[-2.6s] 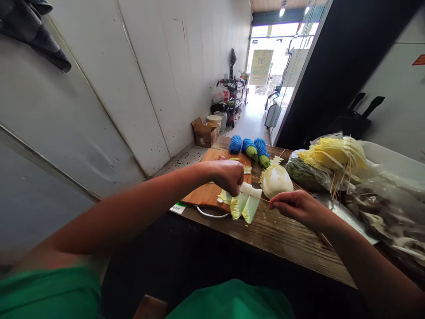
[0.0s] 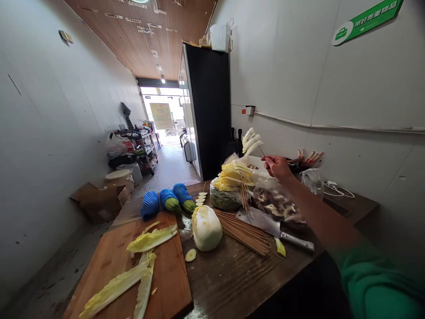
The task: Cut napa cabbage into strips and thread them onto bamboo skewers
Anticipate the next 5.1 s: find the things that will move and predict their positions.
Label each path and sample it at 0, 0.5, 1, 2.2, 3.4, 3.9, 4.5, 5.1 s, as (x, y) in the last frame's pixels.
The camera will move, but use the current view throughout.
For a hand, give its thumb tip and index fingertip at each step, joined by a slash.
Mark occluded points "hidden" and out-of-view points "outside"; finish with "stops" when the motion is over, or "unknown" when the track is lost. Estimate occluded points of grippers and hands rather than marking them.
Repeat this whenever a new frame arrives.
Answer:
bamboo skewer full of cabbage strips: (251, 142) (238, 169) hidden hidden hidden hidden hidden hidden
bamboo skewer with a few cabbage strips: (153, 238) (153, 238) (153, 238) (153, 238) (159, 295) (168, 270) (173, 253) (177, 244)
broad napa cabbage strip: (144, 285) (144, 285) (142, 294) (131, 286) outside outside (142, 246) (144, 236)
small curved cabbage strip: (150, 227) (150, 227) (150, 227) (150, 227) (150, 227) (150, 227) (158, 236) (153, 225)
right hand: (263, 158)/(261, 160) (246, 173)/(246, 173) (261, 181)/(262, 181) (182, 260)/(179, 254) (187, 304)/(188, 310) (190, 277)/(194, 282) (198, 259)/(199, 262) (201, 253)/(201, 258)

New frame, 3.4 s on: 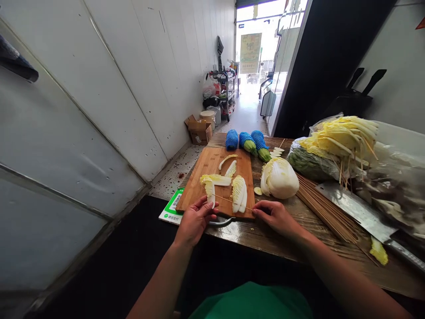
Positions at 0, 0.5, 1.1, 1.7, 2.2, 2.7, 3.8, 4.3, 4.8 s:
bamboo skewer with a few cabbage strips: (239, 193) (248, 182) (254, 174) (259, 170) (261, 169) (260, 170) (258, 171) stops
broad napa cabbage strip: (210, 192) (200, 185) (224, 160) (226, 154) (227, 154) (224, 155) (211, 168) (205, 166) (207, 174)
small curved cabbage strip: (226, 159) (226, 159) (234, 159) (232, 149) (237, 159) (222, 149) (232, 155) stops
left hand: (215, 203)/(212, 198) (201, 198)/(199, 189) (220, 161)/(221, 156) (224, 156)/(224, 154) (226, 156)/(225, 155) (225, 156)/(222, 157) (214, 179)/(212, 177) (214, 171)/(212, 175) (212, 181)/(215, 181)
right hand: (254, 211)/(252, 214) (262, 197)/(262, 202) (272, 189)/(268, 193) (277, 187)/(272, 191) (278, 186)/(274, 191) (278, 186)/(273, 190) (277, 189)/(274, 192) stops

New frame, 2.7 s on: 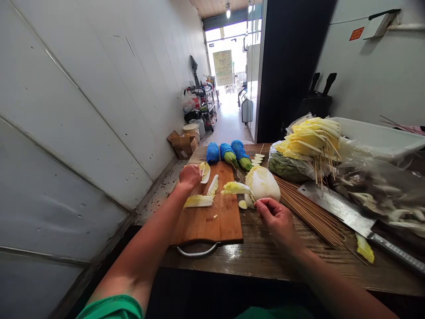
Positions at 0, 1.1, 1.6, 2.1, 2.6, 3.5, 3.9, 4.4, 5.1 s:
bamboo skewer with a few cabbage strips: (237, 189) (235, 190) (236, 190) (235, 193) (235, 192) (239, 187) (230, 164) (230, 185) (230, 185)
broad napa cabbage strip: (205, 173) (189, 193) (181, 193) (184, 201) (196, 222) (202, 222) (199, 214) (194, 210) (195, 213)
small curved cabbage strip: (202, 167) (211, 174) stops
left hand: (207, 174)/(203, 176) (194, 204)/(192, 201) (191, 197)/(190, 201) (191, 208)/(194, 207) (195, 225)/(193, 222) (197, 228)/(198, 222) (191, 217)/(199, 209) (193, 213)/(198, 205) (204, 223)/(203, 220)
right hand: (257, 204)/(254, 207) (256, 207)/(255, 210) (259, 207)/(256, 210) (257, 209)/(255, 212) (258, 208)/(255, 211) (260, 206)/(258, 207) (242, 182)/(239, 182) (272, 203)/(269, 199) (314, 201)/(316, 208)

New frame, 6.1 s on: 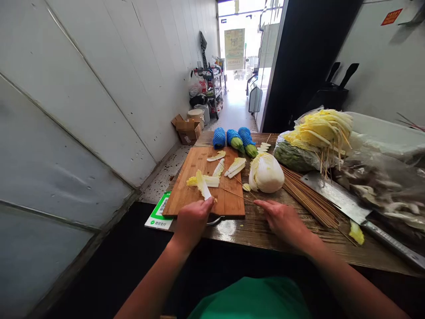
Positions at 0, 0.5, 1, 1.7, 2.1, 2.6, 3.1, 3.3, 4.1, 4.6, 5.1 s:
broad napa cabbage strip: (203, 185) (196, 200) (205, 200) (212, 197) (225, 203) (236, 203) (237, 201) (236, 201) (235, 200) (243, 200) (247, 200)
single bamboo skewer: (244, 198) (245, 208) (235, 228) (238, 228) (238, 230) (240, 228) (240, 226) (239, 226) (236, 222) (236, 222) (240, 226)
left hand: (213, 207)/(215, 203) (200, 217)/(196, 213) (205, 217)/(207, 216) (210, 215)/(210, 214) (220, 218)/(221, 218) (228, 216)/(231, 222) (231, 217)/(232, 223) (232, 218)/(233, 224) (230, 217)/(231, 221) (235, 216)/(234, 229) (235, 218)/(235, 230)
right hand: (268, 211)/(255, 203) (255, 218)/(246, 207) (252, 238)/(237, 228) (258, 240)/(241, 228) (254, 241)/(240, 229) (251, 240)/(239, 228) (252, 238)/(239, 226) (251, 238)/(239, 226) (248, 234)/(236, 222) (247, 235)/(237, 224) (250, 235)/(245, 238)

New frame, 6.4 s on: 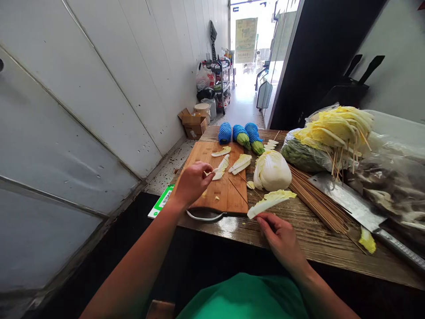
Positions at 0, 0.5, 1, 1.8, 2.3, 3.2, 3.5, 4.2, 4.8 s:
bamboo skewer with a few cabbage strips: (240, 164) (240, 164) (240, 164) (240, 164) (237, 163) (215, 202) (216, 211) (220, 213) (220, 213)
broad napa cabbage strip: (270, 202) (257, 209) (259, 203) (250, 194) (247, 202) (238, 189) (239, 195) stops
single bamboo skewer: (247, 203) (237, 213) (238, 209) (237, 206) (235, 205) (229, 211) (230, 221) (237, 220) (238, 219)
narrow napa cabbage strip: (212, 175) (213, 190) (207, 187) (198, 180) (195, 177) (191, 202) (190, 208) (190, 209) (186, 208)
left hand: (217, 176)/(215, 177) (206, 194)/(203, 193) (197, 197)/(195, 193) (196, 195)/(192, 187) (196, 191)/(193, 184) (190, 213)/(191, 211) (193, 229)/(194, 225) (182, 223)/(183, 224) (183, 222)/(184, 224)
right hand: (259, 219)/(252, 218) (251, 227)/(246, 232) (253, 224)/(247, 226) (251, 215)/(248, 219) (241, 178)/(242, 178) (234, 215)/(231, 220) (235, 227)/(232, 228) (247, 226)/(237, 224) (247, 226)/(237, 225)

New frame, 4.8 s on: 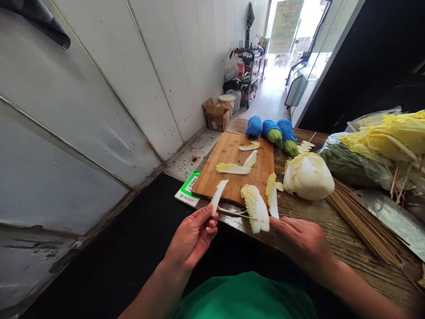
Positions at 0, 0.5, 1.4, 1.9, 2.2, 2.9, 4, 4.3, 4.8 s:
bamboo skewer with a few cabbage strips: (256, 208) (257, 209) (257, 207) (256, 206) (255, 205) (258, 202) (285, 175) (268, 188) (265, 190)
broad napa cabbage strip: (272, 195) (274, 195) (277, 195) (277, 195) (278, 195) (280, 193) (282, 199) (283, 194) (281, 194)
single bamboo skewer: (270, 218) (272, 218) (270, 217) (269, 216) (267, 215) (267, 211) (266, 203) (269, 202) (271, 200)
narrow napa cabbage strip: (218, 195) (220, 197) (223, 193) (227, 193) (227, 195) (246, 200) (274, 170) (257, 183) (254, 186)
yellow-tipped napa cabbage strip: (233, 168) (233, 168) (233, 168) (233, 168) (233, 168) (233, 168) (232, 171) (227, 176) (226, 179)
left hand: (213, 208)/(215, 210) (219, 211)/(219, 213) (223, 210)/(222, 210) (227, 211)/(229, 208) (224, 203)/(225, 206) (241, 213)/(243, 210) (238, 181)/(236, 174) (226, 182)/(222, 174) (220, 188)/(222, 187)
right hand: (281, 228)/(268, 224) (283, 229)/(272, 225) (280, 227)/(273, 227) (277, 226)/(268, 223) (276, 226)/(266, 221) (273, 224)/(266, 214) (302, 189)/(296, 184) (284, 201)/(277, 196) (282, 204)/(275, 199)

